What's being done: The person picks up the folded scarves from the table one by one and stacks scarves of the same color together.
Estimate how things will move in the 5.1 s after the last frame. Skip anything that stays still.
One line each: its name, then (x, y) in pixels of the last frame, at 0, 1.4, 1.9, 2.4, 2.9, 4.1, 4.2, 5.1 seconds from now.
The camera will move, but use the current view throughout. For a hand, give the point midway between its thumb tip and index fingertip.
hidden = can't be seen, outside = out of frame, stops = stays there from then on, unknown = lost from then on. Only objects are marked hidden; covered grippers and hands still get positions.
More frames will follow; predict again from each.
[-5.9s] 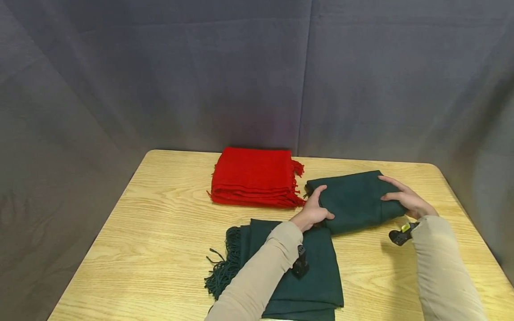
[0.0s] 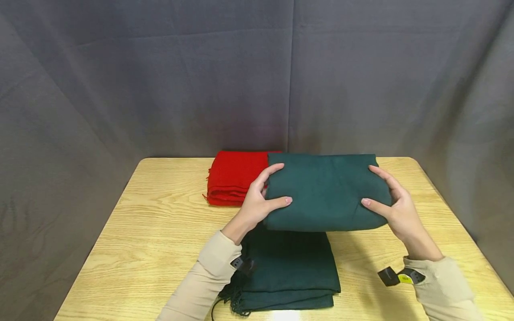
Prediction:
folded dark green scarf: (326, 192) (308, 207) (302, 215) (297, 224) (293, 232) (287, 256) stops
left hand: (287, 180) (266, 194) (262, 201) (258, 210) (255, 219) (252, 242) (251, 243) (248, 244)
right hand: (360, 183) (348, 200) (343, 210) (337, 219) (332, 226) (323, 246) stops

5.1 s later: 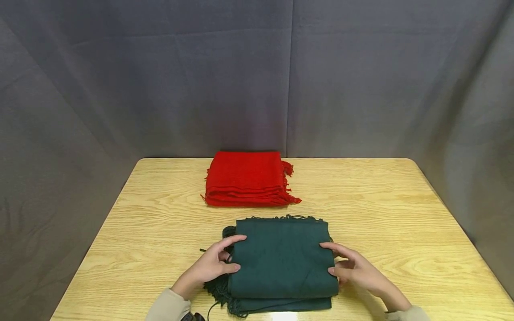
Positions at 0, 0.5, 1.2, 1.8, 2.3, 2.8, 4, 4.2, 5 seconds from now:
folded dark green scarf: (284, 259) (284, 259) (284, 259) (284, 259) (285, 258) (285, 258) (290, 255) (292, 254) (302, 248)
stack of fringed dark green scarves: (282, 305) (282, 305) (282, 305) (282, 305) (282, 304) (282, 304) (286, 303) (289, 302) (297, 296)
left hand: (246, 245) (238, 241) (240, 240) (246, 241) (251, 244) (252, 244) (259, 241) (260, 240) (267, 233)
right hand: (321, 251) (328, 247) (321, 248) (315, 248) (313, 248) (310, 249) (314, 246) (316, 245) (328, 238)

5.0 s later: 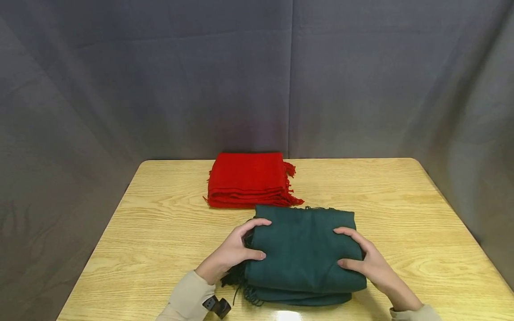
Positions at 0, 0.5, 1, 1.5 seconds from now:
folded dark green scarf: (305, 249) (313, 241) (322, 230) (329, 224)
stack of fringed dark green scarves: (301, 298) (308, 289) (316, 278) (323, 271)
left hand: (270, 234) (275, 227) (282, 216) (288, 210)
right hand: (331, 239) (339, 231) (349, 222) (355, 215)

